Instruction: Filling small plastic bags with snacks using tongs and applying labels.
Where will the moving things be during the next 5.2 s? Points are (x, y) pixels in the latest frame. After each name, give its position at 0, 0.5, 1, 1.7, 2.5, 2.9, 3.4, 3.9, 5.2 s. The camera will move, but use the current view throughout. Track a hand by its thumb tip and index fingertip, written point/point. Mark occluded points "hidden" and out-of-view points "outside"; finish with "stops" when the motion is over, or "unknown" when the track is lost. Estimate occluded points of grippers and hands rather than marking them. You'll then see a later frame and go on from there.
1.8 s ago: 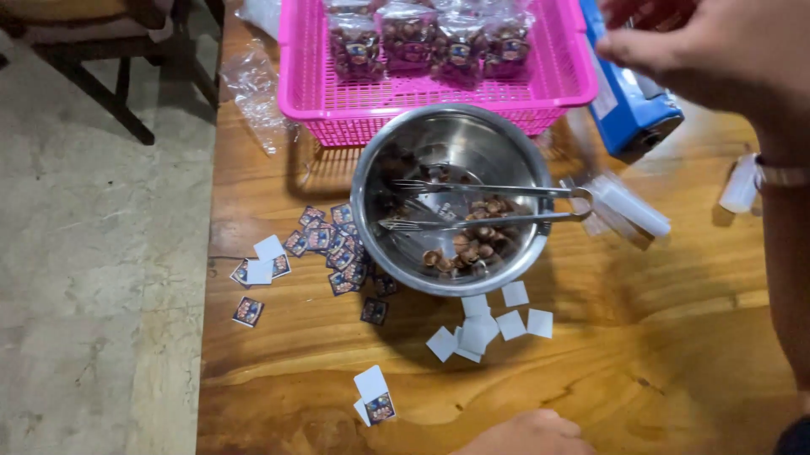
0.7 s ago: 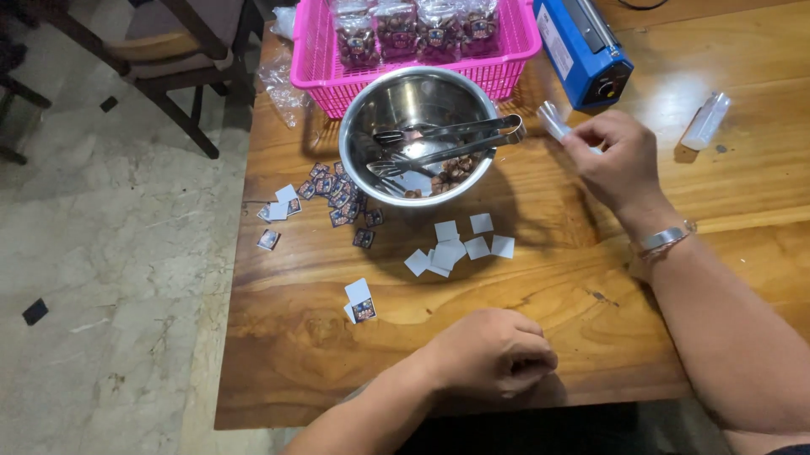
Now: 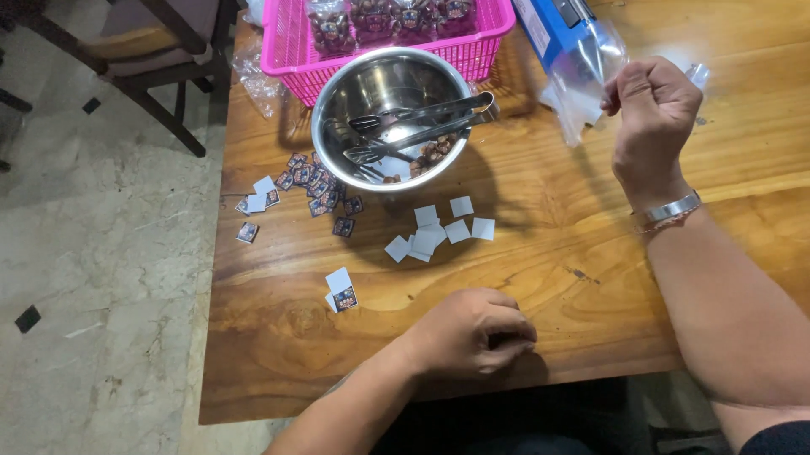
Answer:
small clear plastic bag: (585, 86) (525, 266) (493, 308) (458, 334) (463, 218) (460, 222) (454, 279) (450, 263) (429, 233)
bunch of curled clear plastic bags: hidden (525, 150) (530, 155) (538, 130) stops
left hand: (528, 341)/(530, 346) (502, 299)/(476, 213) (493, 297)/(494, 301) (469, 286)/(478, 254) (417, 244)/(415, 234) (405, 246)/(404, 222) (456, 272)/(449, 249) (455, 263)/(449, 256) (431, 249)/(439, 252)
right hand: (629, 62)/(611, 92) (517, 249)/(524, 267) (534, 172)/(526, 159) (459, 286)/(422, 243) (507, 178)/(504, 176) (520, 196)/(507, 182) (454, 283)/(452, 263) (455, 261)/(444, 251) (451, 252)/(448, 262)

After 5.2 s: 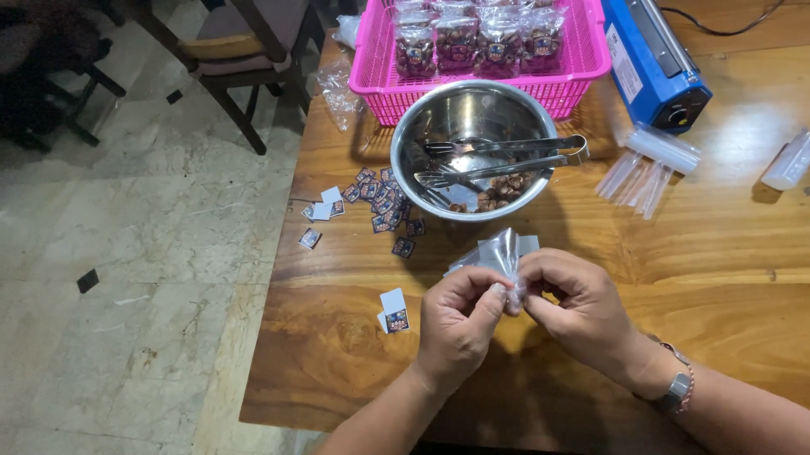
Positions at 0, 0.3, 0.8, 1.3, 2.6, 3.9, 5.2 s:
small clear plastic bag: (502, 268) (521, 306) (510, 277) (516, 275) (502, 291) (499, 359) (479, 271)
left hand: (504, 285)/(512, 290) (506, 294)/(496, 318) (511, 307)/(491, 292) (493, 284)/(490, 280) (479, 287)/(486, 275) (487, 320)/(492, 321) (486, 281)/(484, 245)
right hand: (521, 291)/(518, 301) (520, 322)/(552, 327) (519, 308)/(529, 300) (519, 286)/(543, 296) (519, 297)/(526, 305) (530, 348)/(536, 356) (488, 314)/(466, 287)

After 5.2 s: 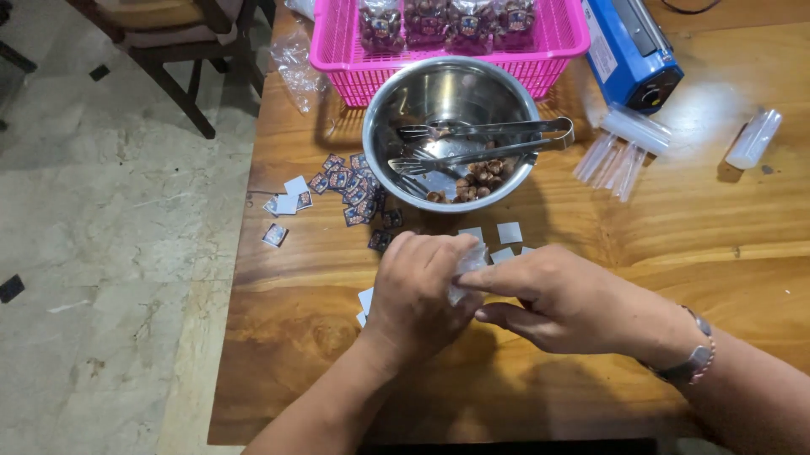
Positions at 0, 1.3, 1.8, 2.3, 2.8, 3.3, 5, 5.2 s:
metal tongs: (483, 143) (521, 107) (552, 53) (496, 90) (483, 91) (521, 79) hidden (483, 81)
small clear plastic bag: (467, 272) (455, 259) (454, 259) (447, 256) (442, 249) (433, 250) (422, 248) (409, 242)
brown snack pieces: (481, 181) (481, 181) (481, 181) (471, 171) (458, 163) (456, 168) (439, 160) (438, 155)
left hand: (473, 281)/(472, 244) (483, 278)/(465, 230) (479, 278)/(463, 230) (477, 269)/(457, 224) (471, 263)/(448, 224) (469, 261)/(446, 216) (459, 269)/(435, 213) (444, 259)/(422, 209)
right hand: (480, 319)/(454, 291) (528, 134)/(529, 90) (607, 16)/(591, 21) (503, 103)/(492, 27) (482, 108)/(494, 38) (578, 8)/(571, 24) unknown

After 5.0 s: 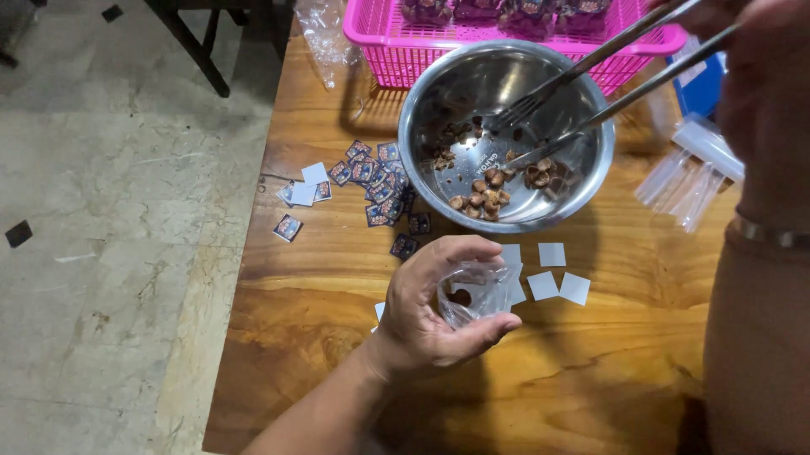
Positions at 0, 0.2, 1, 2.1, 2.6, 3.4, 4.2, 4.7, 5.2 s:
metal tongs: hidden (577, 94) (555, 103) (629, 139) (551, 83) (522, 99) (626, 179) (598, 106) (587, 104)
small clear plastic bag: (475, 291) (459, 282) (454, 273) (453, 270) (490, 309) (482, 293) (461, 277) (463, 280) (470, 282)
brown snack pieces: (506, 187) (507, 181) (524, 176) (450, 269) (474, 304) (463, 292) (453, 274) (451, 276) (458, 280)
left hand: (517, 323)/(494, 251) (502, 309)/(477, 242) (496, 293)/(469, 233) (495, 297)/(468, 230) (527, 343)/(518, 286) (518, 324)/(505, 261) (501, 305)/(477, 239) (505, 302)/(481, 240) (509, 309)/(487, 247)

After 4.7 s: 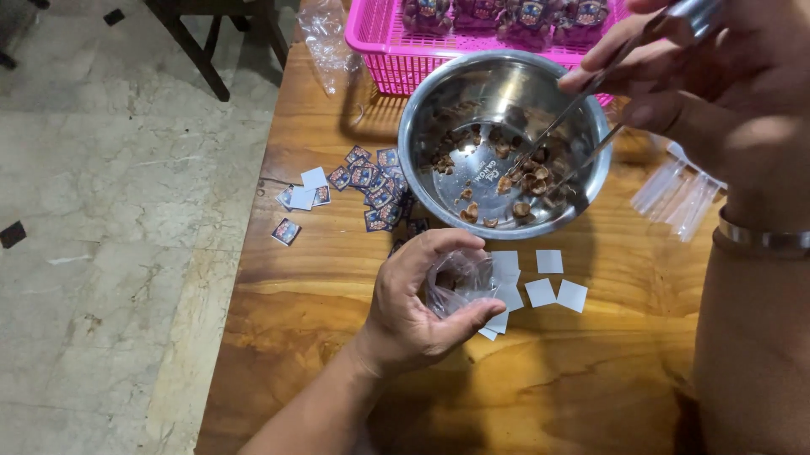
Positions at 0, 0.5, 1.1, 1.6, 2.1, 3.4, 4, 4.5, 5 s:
metal tongs: (595, 114) (584, 112) (587, 116) (623, 116) (630, 115) (570, 108) (608, 96) (626, 211) (598, 72)
small clear plastic bag: (461, 284) (468, 287) (468, 288) (463, 284) (455, 279) (486, 316) (462, 292) (453, 287) (417, 262)
brown snack pieces: (449, 281) (455, 284) (454, 284) (453, 279) (444, 283) (464, 314) (449, 288) (453, 284) (415, 265)
left hand: (503, 306)/(479, 245) (506, 313)/(485, 252) (506, 314)/(484, 254) (502, 308)/(479, 249) (497, 303)/(474, 248) (519, 351)/(513, 296) (503, 319)/(485, 257) (492, 313)/(473, 247) (463, 277)/(432, 227)
right hand: (623, 105)/(631, 27) (601, 115)/(608, 42) (596, 120)/(604, 44) (764, 86)/(740, 93) (741, 52)/(671, 39) (582, 109)/(602, 42) (769, 37)/(715, 31) outside/(748, 69) (692, 13)/(685, 14)

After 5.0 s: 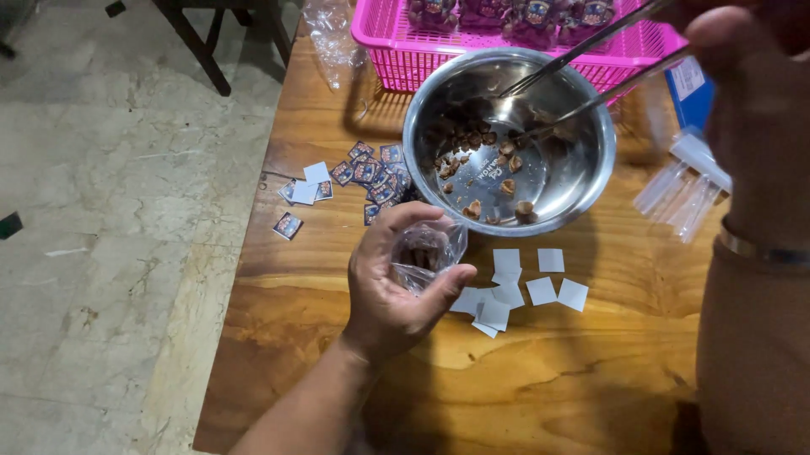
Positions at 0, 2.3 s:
metal tongs: (607, 70) (593, 156)
small clear plastic bag: (427, 254) (442, 264)
left hand: (472, 269)/(441, 219) (483, 287)/(456, 235)
right hand: (704, 11)/(696, 13) (670, 67)/(630, 57)

